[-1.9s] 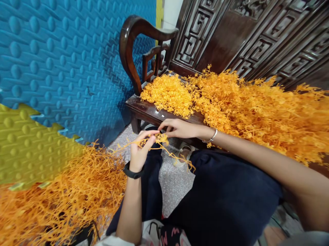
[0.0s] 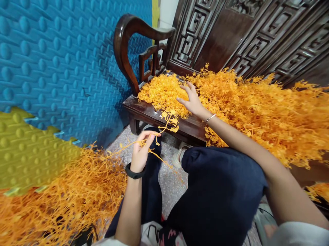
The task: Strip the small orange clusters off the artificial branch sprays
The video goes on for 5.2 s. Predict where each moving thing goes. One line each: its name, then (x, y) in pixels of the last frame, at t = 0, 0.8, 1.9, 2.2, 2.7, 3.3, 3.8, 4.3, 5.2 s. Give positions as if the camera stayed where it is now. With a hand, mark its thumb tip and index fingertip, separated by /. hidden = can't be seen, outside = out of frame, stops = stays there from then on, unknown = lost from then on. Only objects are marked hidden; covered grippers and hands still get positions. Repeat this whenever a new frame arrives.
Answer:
orange artificial branch spray: (160, 133) (161, 139) (155, 146) (156, 140) (158, 134) (163, 135) (159, 134) (156, 134) (160, 135)
left hand: (154, 135)/(157, 135) (131, 138)/(129, 135) (153, 137)/(149, 149) (151, 136)/(151, 149) (156, 135)/(156, 133) (159, 133)/(159, 136) (155, 132)/(155, 135) (151, 133)/(152, 136) (156, 133)/(157, 135)
right hand: (174, 97)/(177, 89) (163, 132)/(163, 130) (161, 106)/(158, 109) (195, 86)/(194, 86) (178, 102)/(175, 100) (160, 122)/(165, 126) (156, 119)/(162, 123) (153, 119)/(158, 123) (153, 122)/(159, 124)

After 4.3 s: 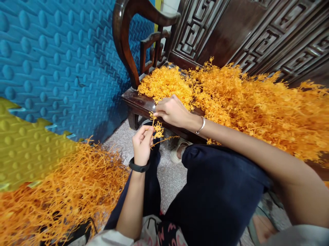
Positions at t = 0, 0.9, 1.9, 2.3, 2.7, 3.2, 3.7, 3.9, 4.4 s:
orange artificial branch spray: (158, 130) (162, 131) (165, 137) (161, 136) (161, 136) (164, 135) (168, 135) (164, 139) (162, 136)
left hand: (153, 129)/(154, 132) (158, 129)/(159, 131) (159, 133)/(161, 135) (156, 132)/(158, 134) (157, 132)/(158, 134) (160, 132)/(159, 134) (167, 132)/(165, 137) (159, 131)/(156, 137) (158, 130)/(156, 133)
right hand: (155, 114)/(160, 118) (155, 117)/(161, 120) (190, 81)/(192, 82) (192, 79)/(190, 82) (185, 84)/(188, 74) (168, 101)/(170, 109) (166, 128)/(171, 130) (184, 95)/(185, 101) (182, 88)/(187, 80)

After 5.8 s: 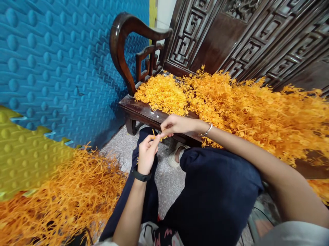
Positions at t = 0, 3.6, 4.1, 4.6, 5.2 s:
left hand: (160, 136)/(159, 142) (119, 133)/(115, 129) unknown

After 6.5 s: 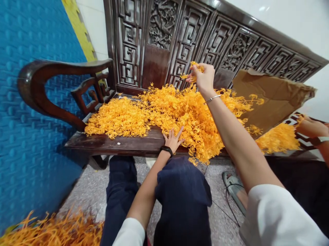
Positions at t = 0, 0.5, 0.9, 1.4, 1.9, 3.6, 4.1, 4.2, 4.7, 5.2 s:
orange artificial branch spray: hidden hidden hidden hidden hidden hidden hidden hidden (185, 22) (90, 144)
left hand: (184, 139)/(182, 128) (186, 145)/(182, 130) (186, 146)/(182, 132) (186, 146)/(182, 134) (187, 146)/(183, 131) (187, 145)/(183, 130) (187, 145)/(180, 130) (187, 143)/(178, 127) (127, 135)/(137, 124) (101, 142)/(96, 132)
right hand: (193, 62)/(188, 70) (181, 118)/(188, 115) (158, 121)/(161, 116) (156, 121)/(162, 116) (172, 89)/(170, 91) unknown

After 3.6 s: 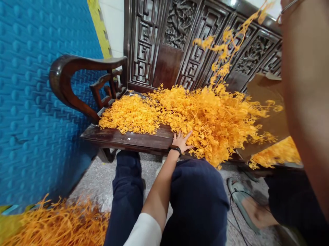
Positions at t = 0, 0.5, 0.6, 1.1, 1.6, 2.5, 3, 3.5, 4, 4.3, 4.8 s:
orange artificial branch spray: hidden hidden hidden (218, 20) (114, 134) (144, 188) stops
large heap of orange branch sprays: (208, 121) (208, 121) (208, 121) (208, 121) (208, 121) (213, 119) (218, 118) (217, 120) (208, 119) stops
left hand: (194, 146)/(191, 130) (195, 146)/(188, 129) (195, 143)/(186, 127) (144, 129)/(152, 119) (123, 133)/(118, 124) (146, 181)/(147, 181) stops

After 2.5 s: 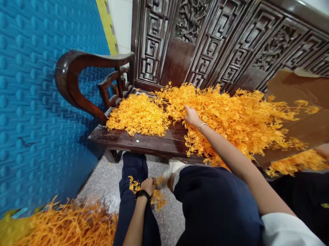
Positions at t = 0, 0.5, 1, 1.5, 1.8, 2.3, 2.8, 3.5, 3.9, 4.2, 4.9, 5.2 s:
orange artificial branch spray: (152, 191) (152, 191) (151, 191) (149, 192) (149, 192) (150, 191) (149, 191) (148, 191) (149, 189) (149, 189) (146, 191) (140, 185)
left hand: (154, 184)/(155, 184) (153, 184)/(155, 184) (152, 183)/(153, 182) (153, 183)/(153, 183) (153, 182)/(152, 183) (153, 182)/(153, 182) (153, 182)/(153, 183) (153, 181)/(154, 182) (153, 180)/(154, 181) (153, 180)/(154, 181) (155, 180)/(154, 179) (143, 171)/(145, 172)
right hand: (187, 116)/(184, 109) (203, 106)/(204, 101) (198, 99)/(197, 99) (191, 99)/(189, 94) (197, 95)/(200, 96) (205, 84)/(218, 77) (181, 111)/(179, 107) (169, 113)/(170, 115) (154, 113)/(155, 115) (156, 113)/(161, 117) (155, 116)/(157, 116) (160, 106)/(163, 107)

